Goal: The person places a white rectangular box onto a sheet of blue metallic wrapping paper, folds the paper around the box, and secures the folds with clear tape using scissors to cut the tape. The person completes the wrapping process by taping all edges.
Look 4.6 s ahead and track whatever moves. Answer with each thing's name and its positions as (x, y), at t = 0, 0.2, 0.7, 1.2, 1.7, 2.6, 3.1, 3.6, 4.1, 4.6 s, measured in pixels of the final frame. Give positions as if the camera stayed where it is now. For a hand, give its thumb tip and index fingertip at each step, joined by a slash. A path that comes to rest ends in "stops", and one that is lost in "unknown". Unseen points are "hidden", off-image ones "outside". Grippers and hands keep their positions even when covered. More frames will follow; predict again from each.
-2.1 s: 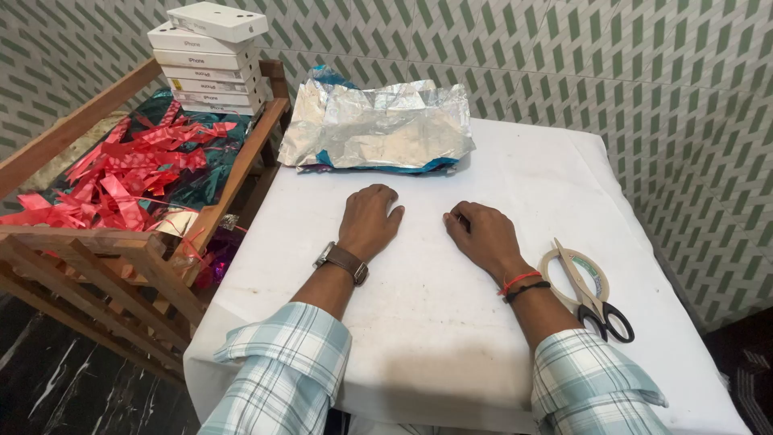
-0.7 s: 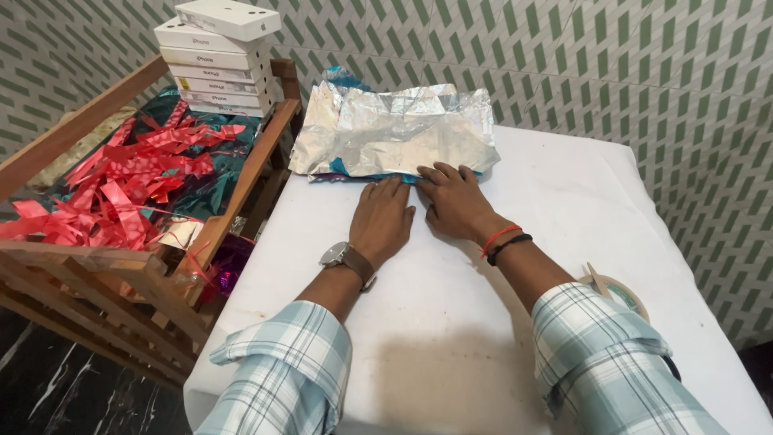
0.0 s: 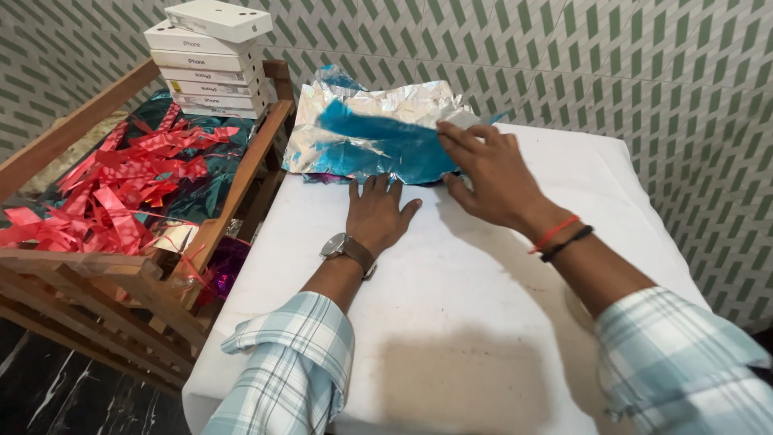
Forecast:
blue and silver metallic wrapping sheet: (405, 139) (406, 128) (442, 287) (465, 314) (458, 303) (462, 302) (454, 299) (459, 299) (457, 306) (450, 300)
black-handled scissors: (643, 348) (643, 348) (643, 348) (643, 348) (631, 338) (670, 325) (677, 339) stops
roll of clear tape: (602, 303) (602, 303) (602, 303) (602, 303) (602, 302) (648, 299) (651, 309) stops
left hand: (418, 203)/(398, 181) (416, 203)/(396, 181) (384, 217)/(377, 192) outside/(448, 367) outside/(461, 375) outside/(480, 376) outside/(482, 376) outside/(489, 379) outside/(485, 376) outside/(487, 381)
right hand: (450, 182)/(441, 137) (487, 207)/(474, 162) (571, 355)/(542, 340) (522, 366)/(519, 345) (612, 353)/(625, 326) (658, 346)/(672, 338) (530, 385)/(533, 339) outside/(513, 353) outside/(504, 361) (456, 277)/(460, 236)

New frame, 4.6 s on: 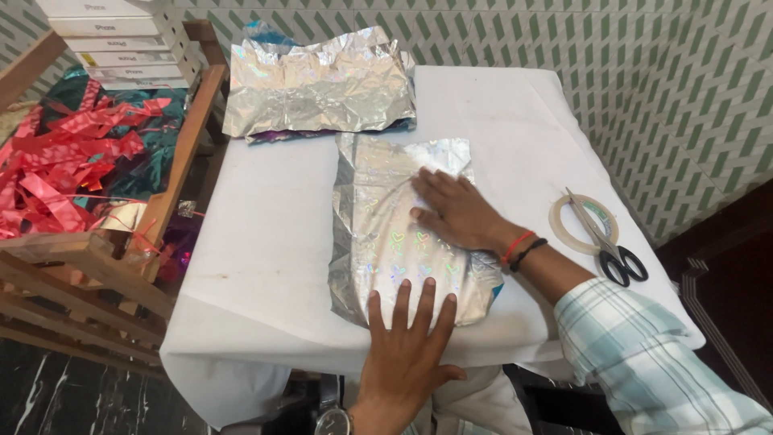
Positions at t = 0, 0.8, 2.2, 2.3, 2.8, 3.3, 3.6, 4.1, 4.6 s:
blue and silver metallic wrapping sheet: (411, 230) (411, 228) (467, 234) (466, 236) (462, 235) (462, 236) (461, 234) (465, 235) (436, 236)
left hand: (462, 380)/(451, 296) (464, 375)/(450, 295) (435, 215)/(402, 175) (432, 201)/(397, 165) (424, 178)/(388, 147) (454, 281)/(442, 235) (438, 245)/(414, 197) (428, 204)/(411, 164) (419, 357)/(413, 283)
right hand: (417, 214)/(417, 178) (472, 347)/(452, 286) (442, 387)/(454, 310) (442, 386)/(453, 310) (440, 383)/(450, 310) (440, 377)/(452, 308) (441, 377)/(452, 308) (443, 373)/(450, 309) (477, 363)/(488, 292)

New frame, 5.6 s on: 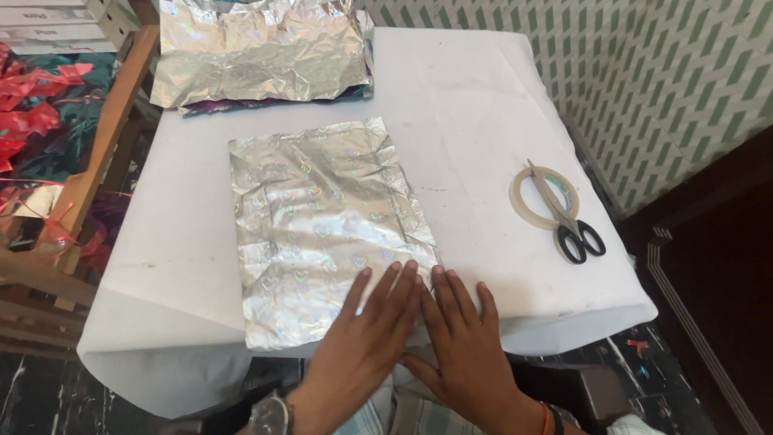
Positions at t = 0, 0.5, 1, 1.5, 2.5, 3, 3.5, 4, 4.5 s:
blue and silver metallic wrapping sheet: (331, 230) (322, 232) (319, 233) (328, 234) (332, 224) (314, 208) stops
left hand: (395, 337)/(411, 281) (398, 338)/(421, 291) (391, 341)/(423, 304) (396, 341)/(422, 304) (413, 361)/(418, 305) (414, 369)/(394, 290) (392, 351)/(367, 289) (400, 351)/(373, 284) (396, 339)/(374, 288)
right hand: (401, 356)/(425, 286) (423, 321)/(431, 268) (397, 264)/(388, 222) (379, 183)/(380, 149) (372, 169)/(378, 137) (356, 205)/(353, 166) (379, 183)/(392, 136) (357, 211)/(367, 157) (383, 178)/(403, 123)

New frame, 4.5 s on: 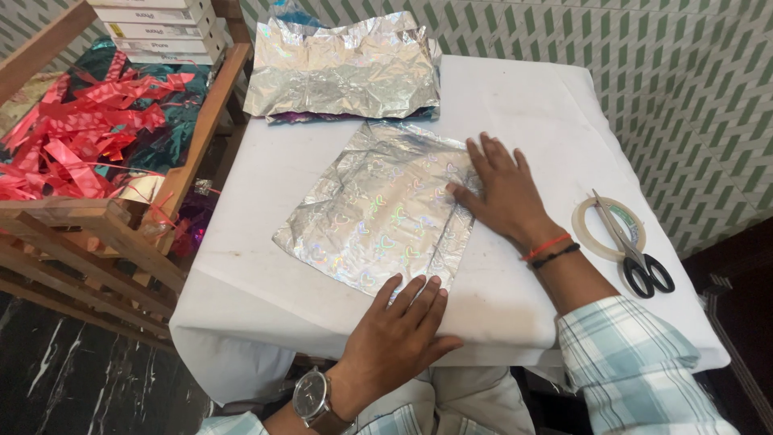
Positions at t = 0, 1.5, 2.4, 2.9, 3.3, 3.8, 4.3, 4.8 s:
blue and silver metallic wrapping sheet: (386, 208) (388, 206) (492, 118) (446, 158) (420, 201) (417, 207) (433, 215) (429, 212)
left hand: (458, 345)/(440, 293) (392, 273)/(391, 267) (412, 217)/(387, 180) (362, 226)/(338, 198) (349, 220)/(318, 194) (402, 280)/(378, 230) (442, 343)/(420, 258) (433, 361)/(416, 265)
right hand: (450, 189)/(472, 139) (419, 318)/(382, 243) (555, 136)/(518, 117) (565, 131)/(568, 124) (537, 154)/(549, 140) (507, 159)/(517, 153) (414, 241)/(404, 201) (458, 186)/(463, 158)

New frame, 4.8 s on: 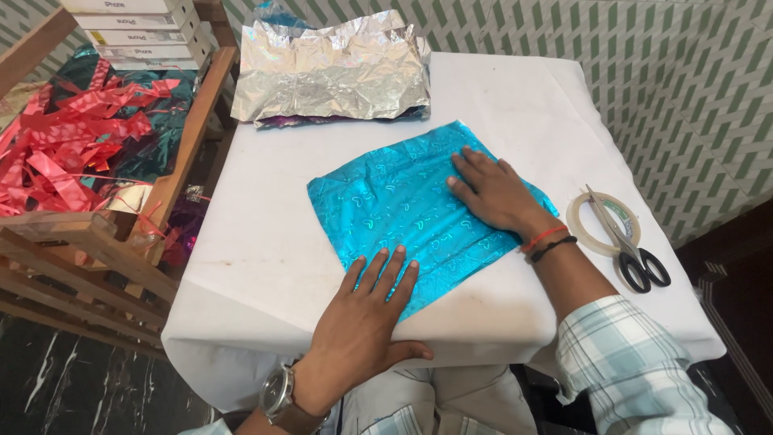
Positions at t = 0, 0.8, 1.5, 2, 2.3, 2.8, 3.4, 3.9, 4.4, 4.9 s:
blue and silver metallic wrapping sheet: (423, 211) (405, 207) (403, 206) (400, 207) (412, 220) (445, 222) (446, 228) (448, 239) stops
left hand: (431, 362)/(411, 266) (422, 359)/(400, 258) (423, 360)/(401, 258) (428, 363)/(401, 259) (393, 299)/(371, 244) (403, 316)/(384, 264) (403, 319)/(387, 261) (406, 329)/(384, 278) stops
right hand: (452, 183)/(455, 155) (412, 223)/(406, 185) (466, 175)/(479, 146) (422, 214)/(423, 175) (423, 237)/(404, 202) (385, 265)/(365, 230) (419, 169)/(415, 143) (405, 172)/(409, 149) (404, 155)/(417, 128) (375, 223)/(388, 179)

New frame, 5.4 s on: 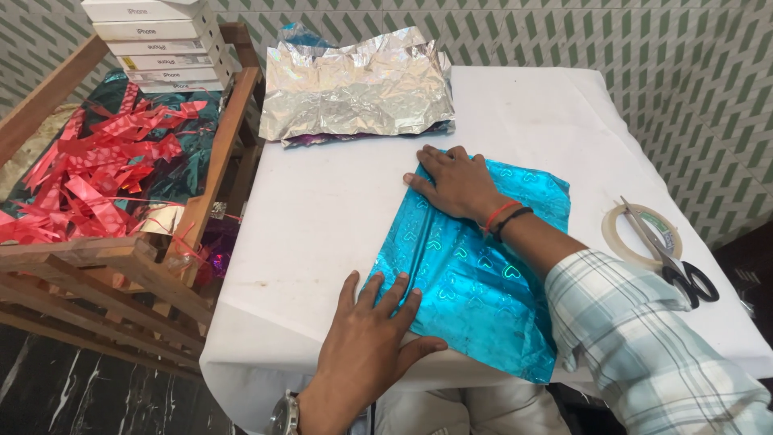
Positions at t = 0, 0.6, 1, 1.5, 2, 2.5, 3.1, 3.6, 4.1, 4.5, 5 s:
blue and silver metallic wrapping sheet: (477, 254) (474, 253) (467, 242) (455, 236) (460, 235) (458, 235) (458, 235) (523, 360) stops
white rectangular iPhone box: hidden outside outside outside outside outside outside outside outside (287, 76) (294, 73)
left hand: (441, 349)/(413, 294) (443, 348)/(413, 293) (469, 377)/(431, 288) (473, 383)/(460, 300) (475, 380)/(462, 299) (476, 339)/(459, 267) (450, 211)/(427, 173) (488, 226)/(477, 213) (315, 108)/(308, 103) (286, 113)/(281, 83) (279, 88)/(275, 79)
right hand: (410, 182)/(423, 154) (421, 193)/(425, 157) (504, 308)/(500, 264) (477, 303)/(472, 248) (480, 245)/(476, 196) (494, 357)/(484, 294) (496, 388)/(481, 315) (419, 408)/(385, 305) (540, 397)/(542, 346) (537, 411)/(539, 363) (539, 412)/(540, 365)

